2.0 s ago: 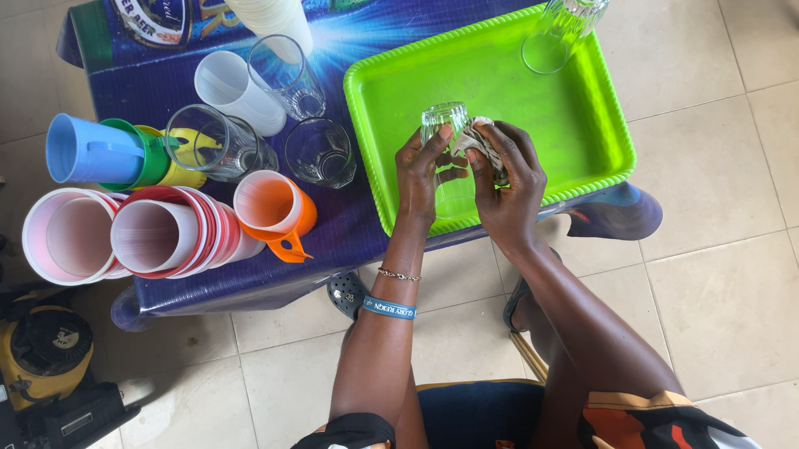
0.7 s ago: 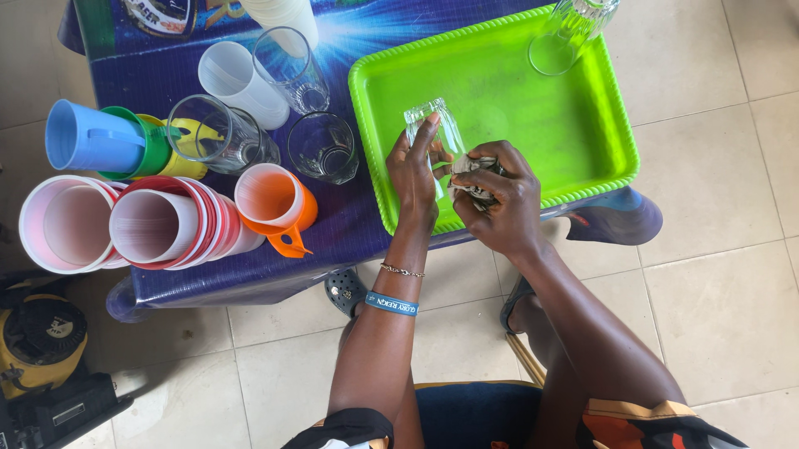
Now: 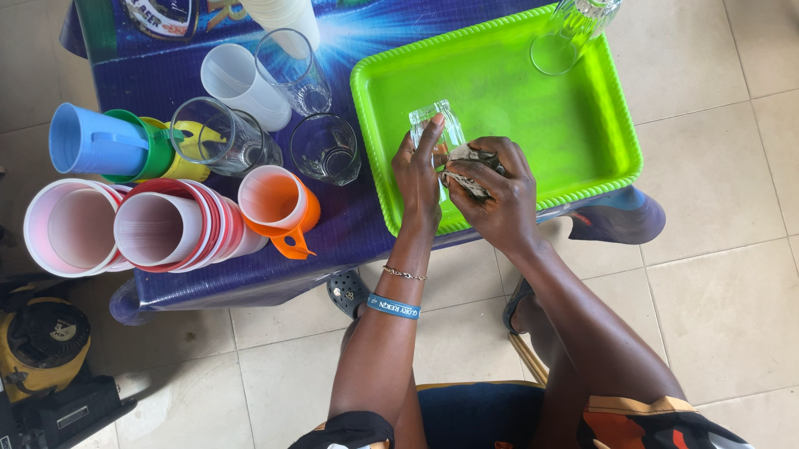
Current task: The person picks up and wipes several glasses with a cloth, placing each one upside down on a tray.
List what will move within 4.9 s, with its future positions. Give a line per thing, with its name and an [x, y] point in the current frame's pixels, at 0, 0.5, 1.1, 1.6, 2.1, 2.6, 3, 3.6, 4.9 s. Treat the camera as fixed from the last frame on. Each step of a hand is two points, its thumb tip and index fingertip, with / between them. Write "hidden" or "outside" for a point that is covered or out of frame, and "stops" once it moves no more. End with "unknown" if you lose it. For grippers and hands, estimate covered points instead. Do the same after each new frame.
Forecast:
clear fluted drinking glass: [442, 150] [446, 149] [435, 146] [432, 147] [424, 144] [425, 145] [433, 147] stops
crumpled grey-white cloth: [472, 171] [481, 153] [474, 164] [464, 176] [470, 168] [463, 171] [467, 164] [471, 160] [472, 157]
left hand: [435, 120]/[439, 121] [441, 119]/[445, 123] [424, 119]/[429, 124] [424, 117]/[426, 121] [408, 118]/[418, 120] [411, 118]/[417, 122] [423, 120]/[428, 123] stops
right hand: [449, 186]/[450, 167] [459, 164]/[465, 144] [448, 176]/[453, 155] [445, 190]/[445, 171] [452, 172]/[461, 155] [453, 188]/[445, 170] [456, 174]/[455, 155] [458, 169]/[458, 150] [448, 174]/[453, 151]

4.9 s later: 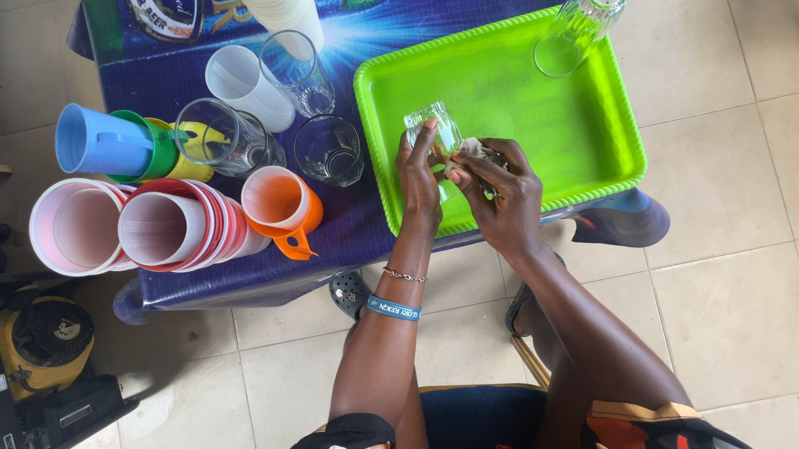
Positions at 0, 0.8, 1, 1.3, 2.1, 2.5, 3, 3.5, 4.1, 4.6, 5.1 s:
clear fluted drinking glass: [441, 147] [434, 141] [432, 140] [432, 140] [425, 137] [431, 136] [447, 140] [450, 142] [450, 144] stops
crumpled grey-white cloth: [476, 158] [466, 168] [473, 166] [482, 164] [473, 165] [485, 163] [491, 161] [492, 160] [496, 158] [498, 157] [491, 155]
left hand: [427, 125]/[433, 121] [411, 121]/[422, 119] [409, 122]/[421, 119] [408, 122]/[423, 118] [392, 121]/[411, 114] [393, 123]/[420, 121] [408, 123]/[440, 122] [461, 132]/[449, 120] [461, 135]/[445, 115] stops
right hand: [451, 175]/[456, 152] [447, 193]/[444, 179] [448, 188]/[447, 174] [456, 181]/[460, 165] [447, 191]/[450, 175] [456, 182]/[462, 162] [459, 180]/[465, 160] [464, 174]/[471, 154] [465, 168]/[487, 137] [469, 159]/[483, 136] [478, 144]/[484, 129]

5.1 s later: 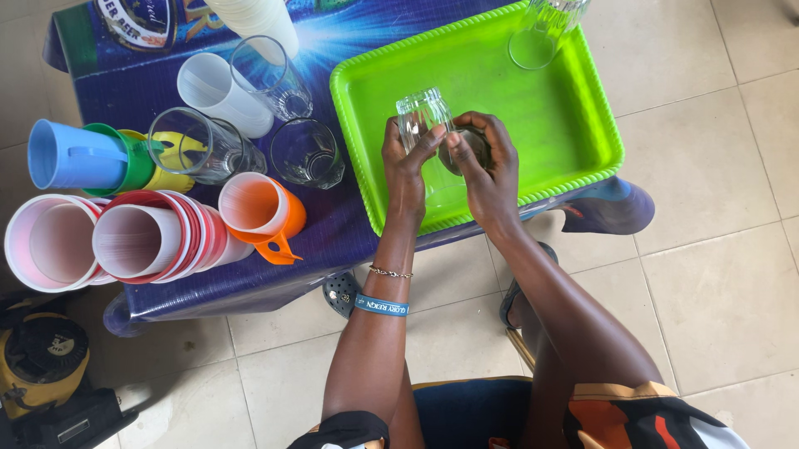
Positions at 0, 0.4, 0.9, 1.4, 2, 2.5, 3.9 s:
clear fluted drinking glass: [431, 137] [437, 138] [444, 133] [474, 114] [490, 111] [485, 117] [437, 155]
crumpled grey-white cloth: [466, 148] [467, 143] [474, 143] [503, 122] [518, 119] [512, 123] [460, 152]
left hand: [439, 131]/[423, 115] [432, 131]/[424, 119] [434, 125]/[439, 114] [524, 234]/[436, 105] [510, 266]/[494, 136] [437, 146]/[436, 172] [428, 127]/[435, 119]
right hand: [452, 138]/[456, 123] [423, 169]/[461, 115] [425, 163]/[467, 109] [455, 134]/[504, 90] [465, 126]/[518, 89] [464, 133]/[511, 92] [449, 160]/[462, 129]

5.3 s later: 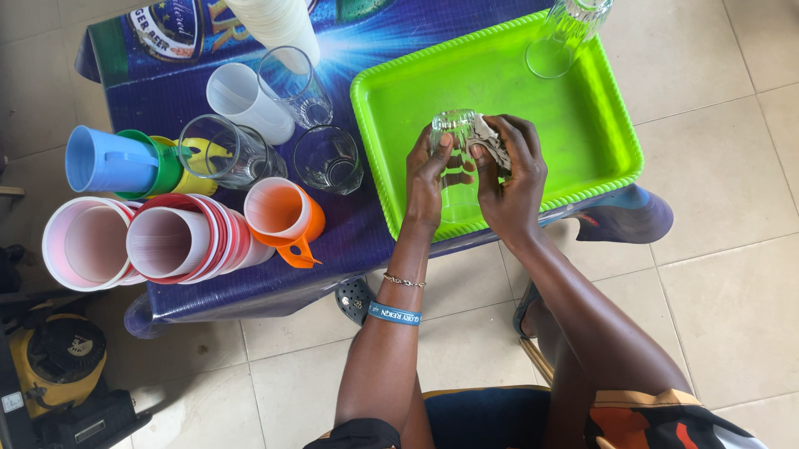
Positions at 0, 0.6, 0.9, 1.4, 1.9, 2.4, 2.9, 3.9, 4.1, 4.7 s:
clear fluted drinking glass: [456, 162] [447, 156] [451, 160] [439, 155] [428, 151] [424, 151] [421, 152] [416, 150] [419, 150] [432, 148]
crumpled grey-white cloth: [491, 143] [475, 159] [482, 149] [473, 157] [468, 168] [481, 162] [466, 176] [459, 177] [459, 185] [471, 167]
left hand: [446, 134]/[457, 119] [418, 128]/[440, 114] [456, 137]/[457, 123] [444, 138]/[432, 118] [418, 131]/[419, 117] [420, 129]/[406, 119] [415, 127]/[403, 122] [416, 126]/[400, 125] [418, 126]/[400, 124] [437, 132]/[426, 112]
right hand: [478, 145]/[488, 118] [461, 166]/[462, 138] [471, 154]/[471, 130] [460, 164]/[461, 137] [457, 180]/[452, 153] [465, 164]/[470, 149] [444, 185]/[448, 158] [446, 193]/[442, 168] [447, 202]/[436, 180] [449, 175]/[454, 148]

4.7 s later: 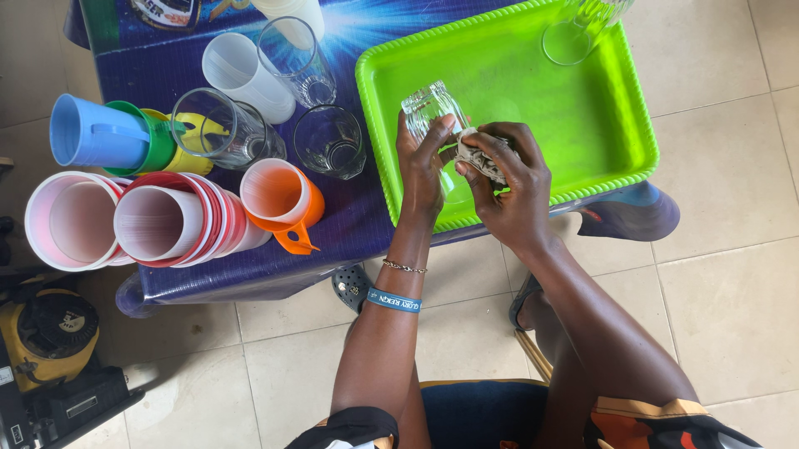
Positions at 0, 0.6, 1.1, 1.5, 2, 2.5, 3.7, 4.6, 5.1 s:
clear fluted drinking glass: [441, 136] [452, 140] [456, 137] [463, 140] [463, 146] [467, 151] [473, 155] stops
crumpled grey-white cloth: [482, 157] [492, 152] [493, 150] [497, 146] [497, 144] [503, 143] [509, 140] [513, 138] [514, 134]
left hand: [447, 120]/[436, 98] [467, 128]/[446, 92] [461, 124]/[453, 97] [463, 125]/[454, 98] [465, 127]/[459, 103] [466, 127]/[466, 107] [473, 131]/[473, 111] stops
right hand: [458, 165]/[466, 136] [469, 157]/[482, 130] [467, 160]/[476, 134] [471, 155]/[483, 129] [474, 151]/[483, 125] [482, 149]/[488, 122] [489, 145]/[495, 117] [490, 139]/[505, 114] [498, 130]/[509, 109]

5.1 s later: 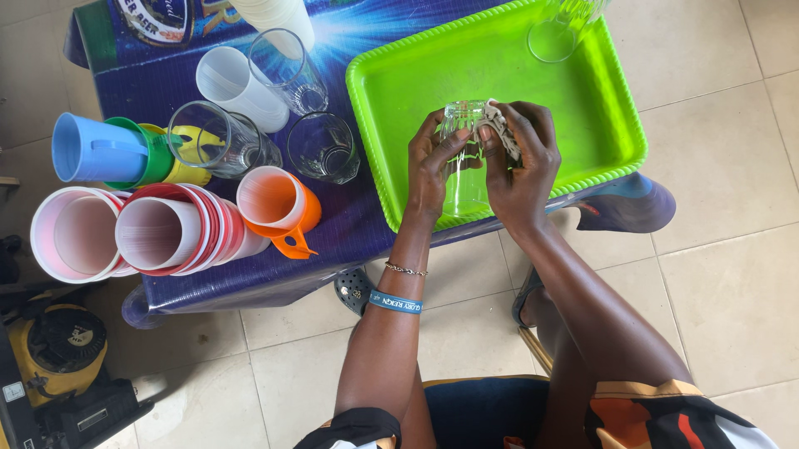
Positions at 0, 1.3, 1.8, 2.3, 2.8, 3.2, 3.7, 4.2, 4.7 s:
clear fluted drinking glass: [466, 153] [439, 139] [434, 137] [431, 137] [420, 135] stops
crumpled grey-white cloth: [502, 131] [475, 144] [466, 160] [471, 153] [476, 160] [461, 172] [479, 154] [473, 160] [465, 169]
left hand: [463, 130]/[464, 111] [441, 119]/[429, 106] [434, 114]/[418, 106] [426, 115]/[413, 109] [402, 112]/[404, 108] [384, 117]/[401, 109] [385, 116]/[416, 115] [382, 116]/[415, 113] [379, 116]/[409, 113]
right hand: [485, 127]/[495, 106] [462, 157]/[458, 129] [457, 177]/[446, 159] [447, 170]/[450, 142] [448, 178]/[450, 159] [447, 188]/[442, 171] [455, 170]/[456, 150] [459, 176]/[459, 155] [462, 192]/[448, 171]

